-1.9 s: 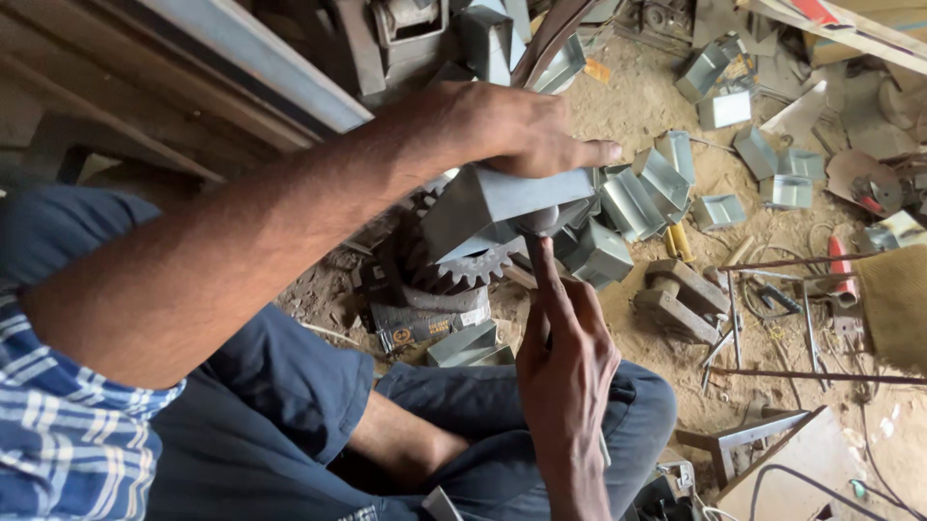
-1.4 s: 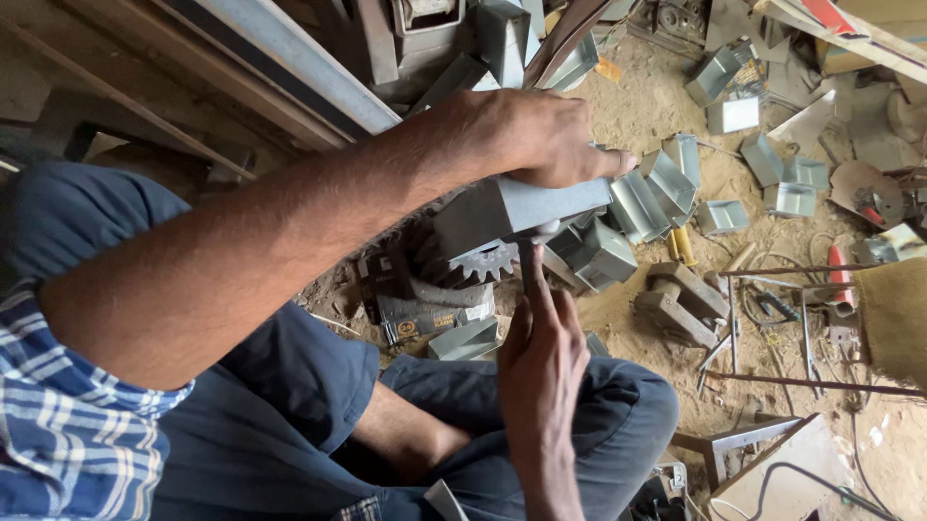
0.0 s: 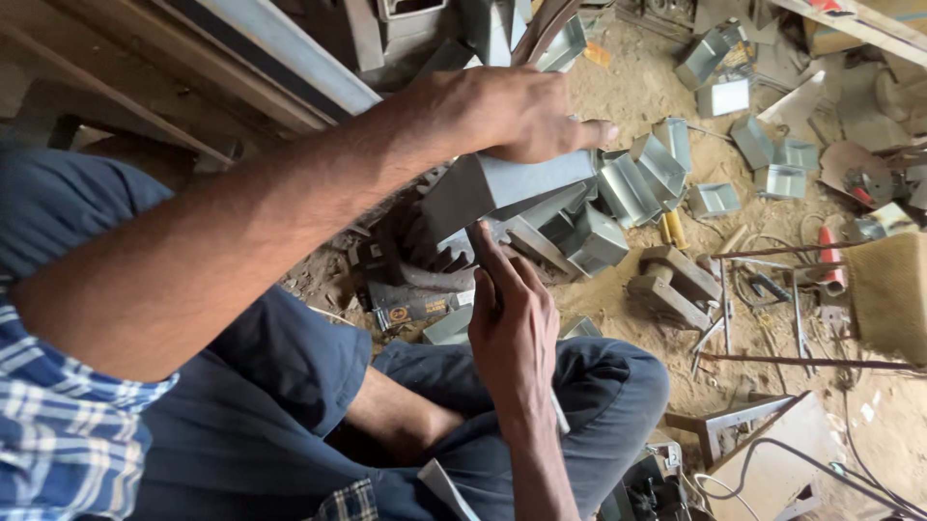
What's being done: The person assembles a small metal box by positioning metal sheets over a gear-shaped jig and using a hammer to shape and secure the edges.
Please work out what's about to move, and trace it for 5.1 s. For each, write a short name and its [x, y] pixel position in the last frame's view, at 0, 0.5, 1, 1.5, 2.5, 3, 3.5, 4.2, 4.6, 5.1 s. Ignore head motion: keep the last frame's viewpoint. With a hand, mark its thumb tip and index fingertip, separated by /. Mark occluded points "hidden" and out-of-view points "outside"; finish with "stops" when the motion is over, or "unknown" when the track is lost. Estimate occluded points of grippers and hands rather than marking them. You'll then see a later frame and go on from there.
open sheet-metal box: [504, 190] [506, 186] [501, 199] [508, 198] [510, 212] [509, 213] [505, 196] [469, 160] [447, 161] [461, 165]
hammer with dark handle: [495, 268] [531, 263] [563, 280] [545, 266] [501, 270] [492, 287] [540, 366] [546, 364] stops
left hand: [606, 159]/[541, 147] [610, 160]/[546, 166] [606, 168]/[545, 168] [611, 167]/[549, 170] [592, 194]/[561, 187] [610, 175]/[547, 180] [493, 257]/[610, 164] [451, 119]/[432, 95] [426, 123]/[373, 29] [492, 206]/[487, 143]
right hand: [485, 271]/[482, 219] [529, 287]/[534, 235] [548, 314]/[568, 258] [531, 295]/[544, 241] [496, 274]/[502, 224] [487, 306]/[478, 252] [541, 395]/[555, 347] [543, 382]/[553, 338] [537, 382]/[548, 337] [532, 374]/[551, 328]

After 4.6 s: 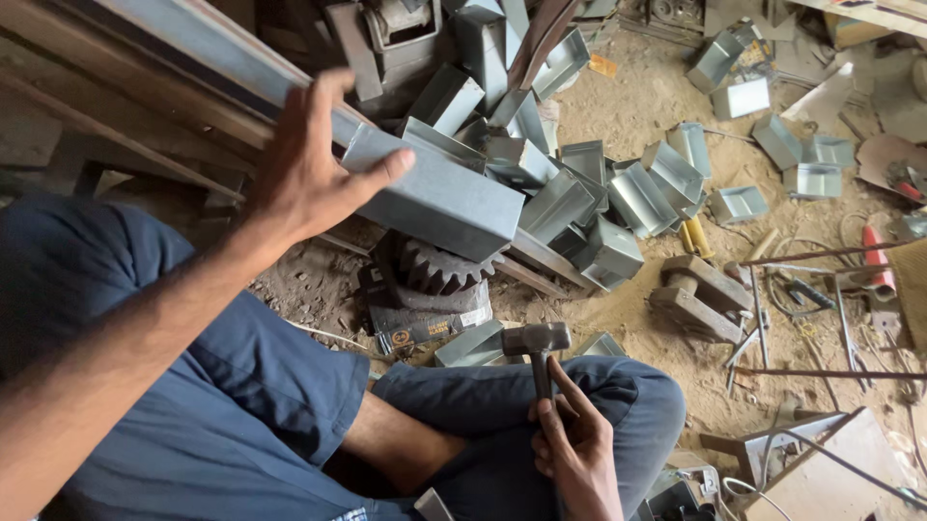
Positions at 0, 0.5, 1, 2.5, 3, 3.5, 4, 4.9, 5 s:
open sheet-metal box: [435, 195] [452, 196] [441, 205] [438, 203] [445, 203] [441, 232] [438, 191] [445, 218] [444, 217]
hammer with dark handle: [545, 386] [546, 382] [627, 254] [586, 196] [635, 229] [606, 366] [589, 385] [622, 319] [632, 306]
left hand: [409, 163]/[357, 80] [485, 233]/[477, 173] [484, 243]/[466, 169] [462, 248]/[445, 173] [465, 237]/[442, 188] [461, 269]/[460, 210] [446, 230]/[415, 246] [439, 260]/[458, 214] [446, 257]/[452, 210]
right hand: [542, 406]/[551, 359] [535, 398]/[552, 350] [600, 273]/[620, 223] [571, 214]/[603, 155] [656, 254]/[692, 200] [594, 380]/[629, 339] [583, 405]/[608, 356] [609, 338]/[648, 279] [619, 322]/[661, 264]

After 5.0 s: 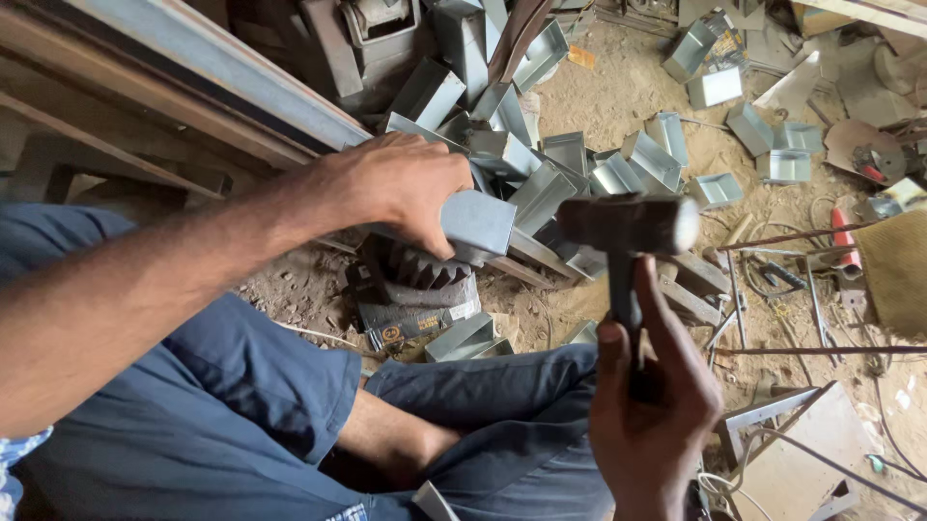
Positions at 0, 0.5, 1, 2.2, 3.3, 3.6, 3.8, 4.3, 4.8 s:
open sheet-metal box: [432, 214] [423, 214] [417, 216] [424, 160] [416, 163] [419, 199] [423, 190] [420, 197] [395, 186]
hammer with dark handle: [624, 304] [575, 222] [563, 244] [671, 269] [510, 316] [569, 387] [590, 404] stops
left hand: [435, 255]/[439, 206] [432, 250]/[428, 206] [447, 256]/[451, 201] [452, 236]/[376, 114] [448, 229]/[370, 107] [447, 228]/[421, 151] [451, 222]/[393, 114] [454, 237]/[427, 116] [436, 162]/[395, 106]
right hand: [612, 321]/[652, 261] [580, 238]/[612, 182] [549, 271]/[586, 216] [617, 288]/[653, 203] [508, 349]/[532, 275] [556, 411]/[585, 366] [571, 418]/[600, 380] stops

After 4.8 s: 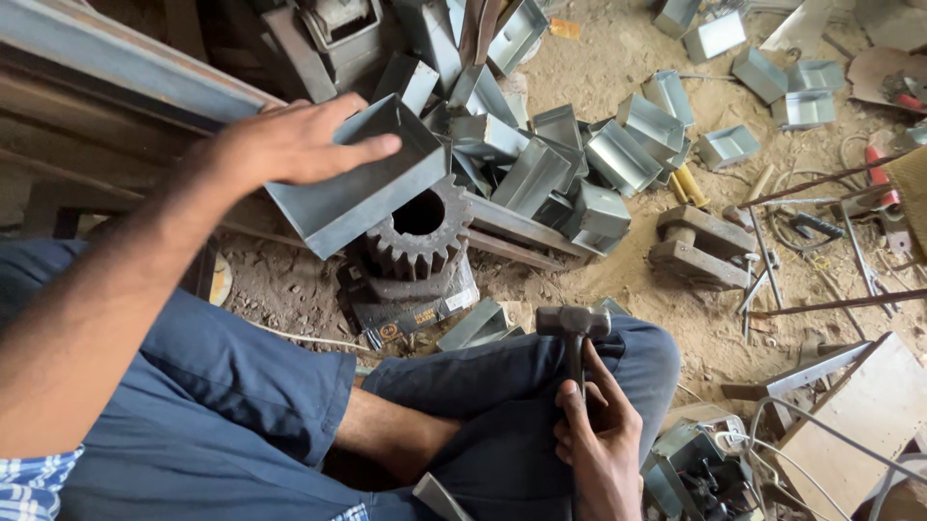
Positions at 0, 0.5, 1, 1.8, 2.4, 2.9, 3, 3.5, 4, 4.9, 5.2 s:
open sheet-metal box: [359, 177] [356, 175] [401, 199] [413, 215] [411, 224] [410, 233] [417, 231] [410, 224] [448, 246] [388, 188] [393, 181]
hammer with dark handle: [575, 370] [576, 368] [568, 360] [487, 266] [479, 249] [475, 258] [499, 259] [542, 293] [541, 317] [526, 310] [544, 310]
left hand: [389, 144]/[352, 99] [353, 142]/[361, 105] [429, 176]/[421, 127] [439, 147]/[413, 117] [418, 149]/[406, 168] [418, 163]/[392, 138] [421, 165]/[391, 138] [410, 179]/[365, 146] [480, 252]/[434, 149] [416, 242]/[418, 151] [410, 241]/[397, 106]
right hand: [564, 384]/[587, 345] [566, 382]/[589, 344] [554, 382]/[578, 334] [480, 281]/[464, 218] [472, 273]/[465, 206] [481, 274]/[473, 210] [496, 271]/[492, 211] [541, 296]/[554, 258] [543, 293]/[538, 280] [520, 284]/[513, 301] [544, 290]/[522, 293]

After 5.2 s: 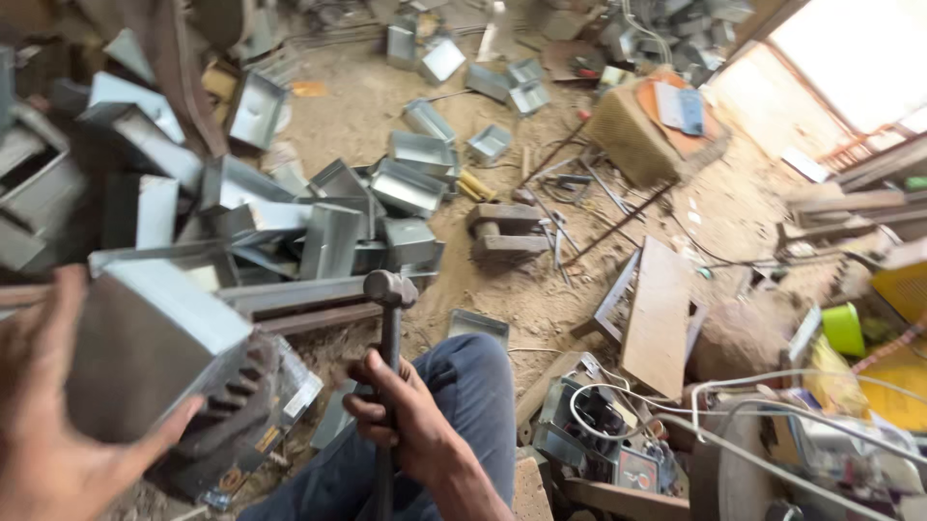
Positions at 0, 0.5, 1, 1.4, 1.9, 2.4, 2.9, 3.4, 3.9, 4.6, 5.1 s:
open sheet-metal box: [145, 347] [98, 347] [149, 313] [143, 314] [138, 329] [148, 329] [142, 330] [141, 326] [144, 334] [154, 331] [176, 313]
hammer with dark handle: [388, 369] [245, 348] [271, 319] [249, 324] [311, 318] [280, 334] [240, 336] [274, 315] [254, 333] [254, 348] [308, 377]
left hand: [203, 393]/[104, 272] [208, 394]/[111, 286] [216, 386]/[73, 269] [170, 274]/[127, 250] [166, 277]/[116, 269] [166, 277]/[123, 265] [177, 278]/[125, 268] [161, 280]/[114, 273] [178, 278]/[126, 265] [208, 307]/[145, 282] [213, 295]/[79, 271]
right hand: [378, 352]/[361, 365] [171, 359]/[176, 370] [226, 313]/[242, 338] [195, 325]/[208, 336] [301, 319]/[289, 322] [228, 359]/[244, 329] [190, 335]/[214, 341] [258, 314]/[253, 336] [213, 323]/[228, 333] [212, 340]/[221, 348] [282, 394]/[291, 397]

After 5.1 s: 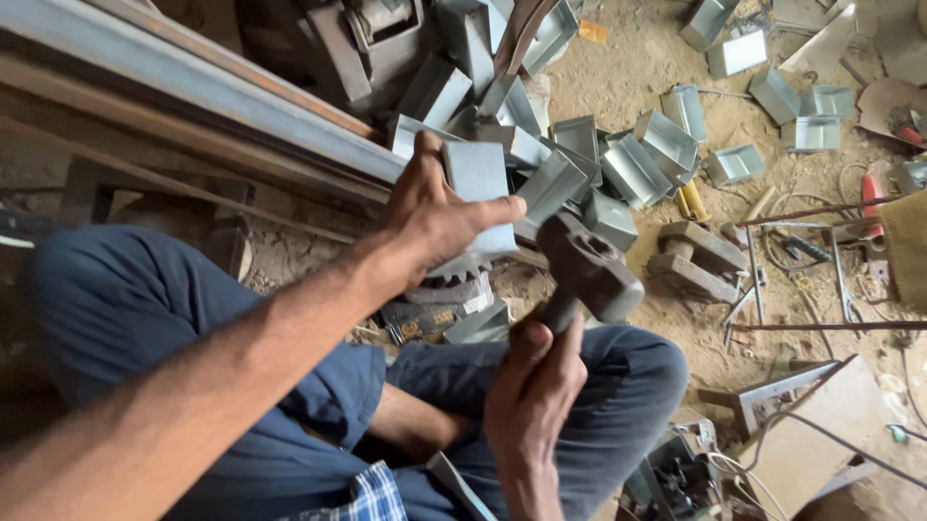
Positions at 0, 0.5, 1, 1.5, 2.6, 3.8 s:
open sheet-metal box: [475, 205] [467, 212] [465, 215] [459, 214] [406, 264] [476, 234]
hammer with dark handle: [558, 318] [521, 316] [541, 304] [654, 324] [521, 277] [488, 315]
left hand: [516, 210]/[429, 138] [525, 211]/[432, 144] [513, 203]/[424, 136] [512, 193]/[445, 148] [322, 224]/[387, 192] [510, 234]/[538, 165]
right hand: [539, 320]/[529, 322] [509, 322]/[543, 285] [546, 305]/[539, 323] [641, 332]/[600, 341] [469, 270]/[499, 265] [485, 328]/[494, 276]

